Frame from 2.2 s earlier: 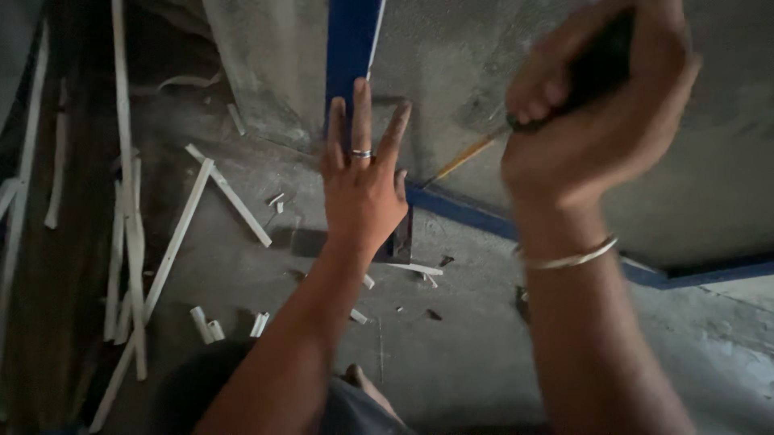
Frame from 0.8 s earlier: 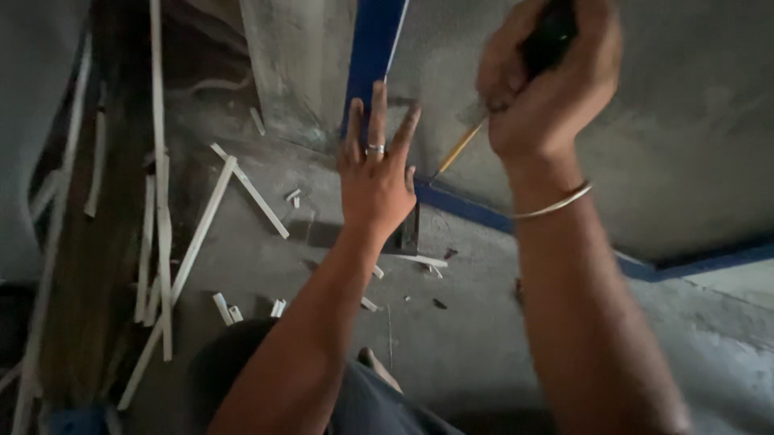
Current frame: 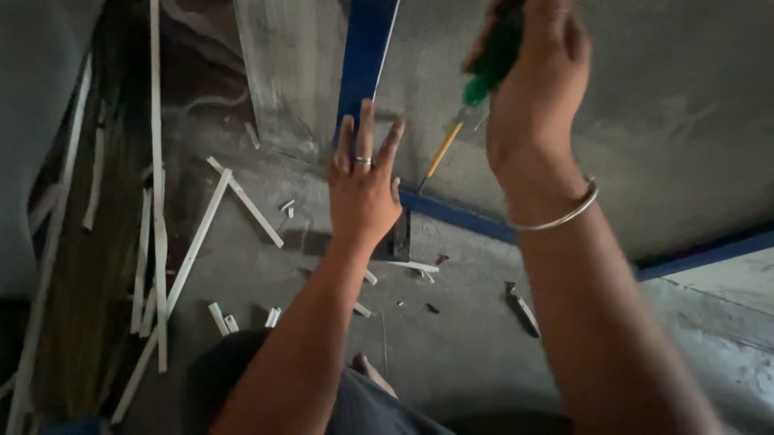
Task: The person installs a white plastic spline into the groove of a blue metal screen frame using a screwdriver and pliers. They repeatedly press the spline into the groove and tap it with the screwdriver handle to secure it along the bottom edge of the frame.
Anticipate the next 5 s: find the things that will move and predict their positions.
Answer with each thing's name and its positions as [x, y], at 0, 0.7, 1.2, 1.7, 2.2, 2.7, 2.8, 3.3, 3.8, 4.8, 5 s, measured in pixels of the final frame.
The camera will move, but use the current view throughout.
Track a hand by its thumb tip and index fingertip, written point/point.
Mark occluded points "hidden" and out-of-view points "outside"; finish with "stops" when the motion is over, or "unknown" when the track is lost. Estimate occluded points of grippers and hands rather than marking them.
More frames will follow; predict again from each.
green-handled screwdriver with yellow shaft: [467, 106] [521, 138] [521, 128] [490, 116] [428, 119] [487, 108] [496, 105] [489, 102] [488, 111] stops
left hand: [397, 178]/[404, 119] [392, 155]/[389, 105] [393, 155]/[389, 107] [393, 150]/[390, 104] [399, 173]/[401, 160] [411, 208]/[410, 188] stops
right hand: [580, 2]/[528, 49] [642, 72]/[575, 113] [647, 95]/[575, 127] outside/[536, 60] [466, 45]/[429, 85] [582, 5]/[529, 33] [589, 8]/[549, 23] [564, 38]/[550, 21] [582, 64]/[530, 40] [560, 58]/[524, 42] [556, 64]/[534, 54]

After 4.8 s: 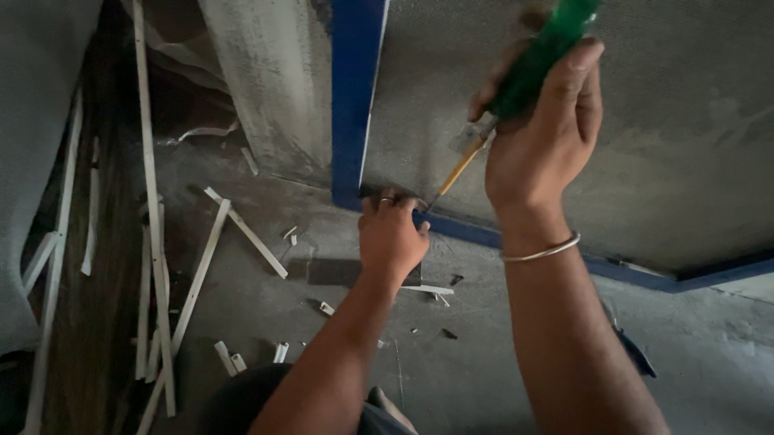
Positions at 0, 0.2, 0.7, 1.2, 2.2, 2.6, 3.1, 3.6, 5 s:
green-handled screwdriver with yellow shaft: [496, 121] [502, 123] [673, 299] [590, 334] [583, 326] [580, 325] [586, 322] [574, 316] [692, 225]
left hand: [425, 227]/[416, 205] [424, 227]/[415, 205] [427, 224]/[417, 207] [424, 213]/[415, 208] [417, 206]/[410, 205] [413, 208]/[405, 203] [410, 204]/[401, 203] [471, 256]/[476, 230] [498, 266]/[498, 236]
right hand: [583, 66]/[537, 47] [579, 74]/[550, 59] outside/[751, 270] [693, 345]/[711, 347] [646, 321]/[644, 312] [647, 319]/[644, 310] [650, 317]/[646, 310] [628, 307]/[656, 315] outside/[744, 218]

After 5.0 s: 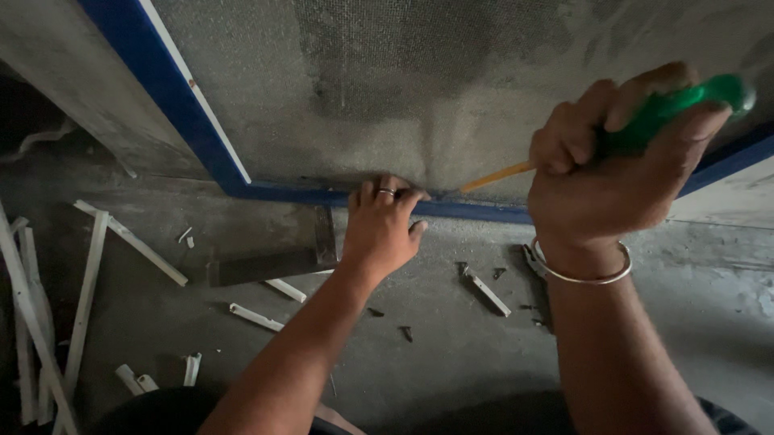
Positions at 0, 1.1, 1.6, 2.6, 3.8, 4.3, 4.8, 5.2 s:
green-handled screwdriver with yellow shaft: [580, 152] [597, 164] [594, 160] [579, 208] [561, 217] [572, 219] [577, 210] [592, 228]
right hand: [717, 129]/[611, 134] outside/[647, 170] outside/[629, 163] [699, 193]/[655, 192] [667, 209]/[635, 210] [686, 211]/[654, 215] [683, 194]/[661, 205] [708, 217]/[678, 224]

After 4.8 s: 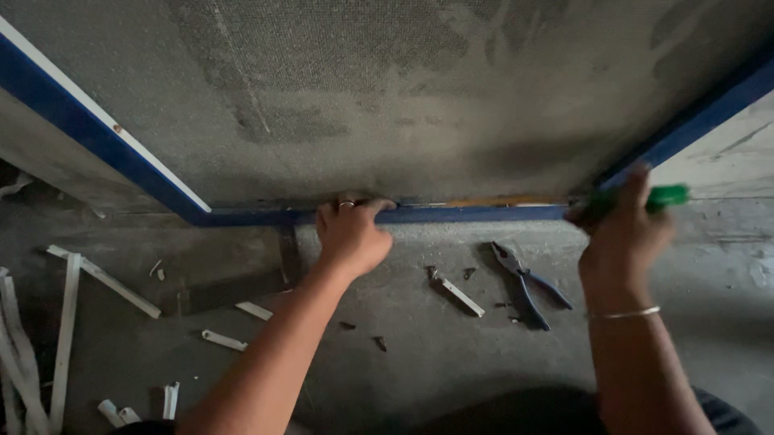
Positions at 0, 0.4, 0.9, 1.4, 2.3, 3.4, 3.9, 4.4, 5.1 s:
green-handled screwdriver with yellow shaft: [544, 199] [563, 216] [538, 150] [483, 163] [514, 175] [448, 223] [477, 276] [456, 236] [478, 281]
left hand: [379, 236]/[388, 205] [379, 240]/[387, 207] [386, 237]/[392, 206] [388, 232]/[393, 204] [385, 230]/[396, 204] [386, 229]/[386, 198] [382, 228]/[389, 193] [376, 218]/[384, 200] [383, 235]/[386, 202]
right hand: [636, 174]/[618, 187] [664, 194]/[639, 204] [669, 90]/[607, 86] [621, 92]/[543, 127] [661, 129]/[580, 153] [423, 224]/[422, 209] [420, 231]/[409, 203] [426, 227]/[414, 199] [423, 238]/[417, 212]

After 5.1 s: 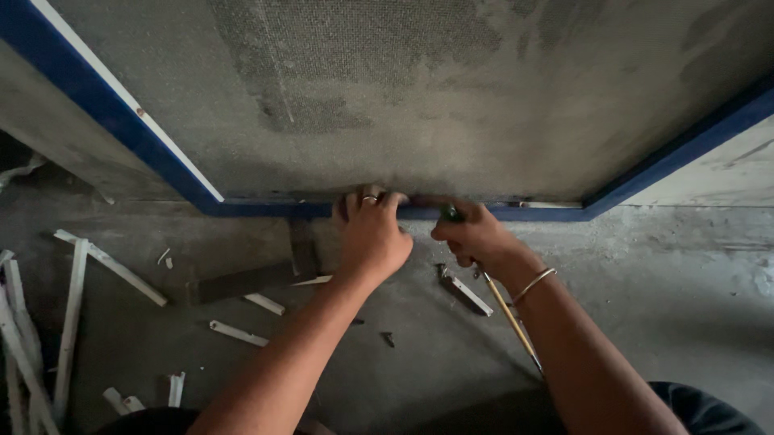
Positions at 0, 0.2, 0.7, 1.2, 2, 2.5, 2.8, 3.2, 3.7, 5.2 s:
green-handled screwdriver with yellow shaft: [489, 280] [488, 281] [535, 277] [498, 271] [590, 288] [584, 287] [558, 307] [594, 296] [540, 337] [405, 314]
left hand: [394, 231]/[398, 198] [394, 231]/[398, 199] [397, 218]/[398, 197] [397, 232]/[393, 196] [350, 220]/[356, 208] [365, 252]/[358, 245] [371, 296]/[369, 274] [480, 348]/[469, 315] [553, 411]/[536, 409] [331, 302]/[325, 277]
right hand: [435, 236]/[429, 210] [434, 237]/[425, 210] [430, 236]/[427, 201] [437, 232]/[427, 208] [600, 210]/[587, 214] [682, 233]/[675, 238] [627, 246]/[614, 247] [750, 242]/[712, 234] [631, 250]/[606, 258] [579, 311]/[538, 303]

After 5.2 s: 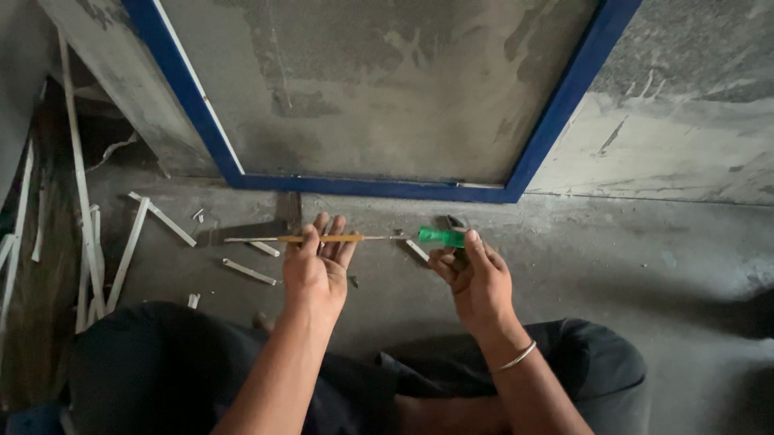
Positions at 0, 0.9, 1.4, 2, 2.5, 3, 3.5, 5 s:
green-handled screwdriver with yellow shaft: [357, 238] [350, 242] [393, 189] [364, 184] [371, 186] [371, 186] [395, 145] [378, 185]
left hand: [307, 227]/[306, 218] [307, 214]/[307, 205] [372, 227]/[373, 229] [344, 186]/[338, 177] [347, 187]/[347, 179] [349, 186]/[349, 178] [372, 141]/[369, 142] [358, 184]/[356, 180]
right hand: [474, 234]/[452, 236] [425, 268]/[415, 263] [454, 246]/[448, 234] [530, 189]/[539, 189] [517, 199]/[528, 194] [516, 204]/[525, 192] [510, 206]/[520, 191] [510, 214]/[522, 190]

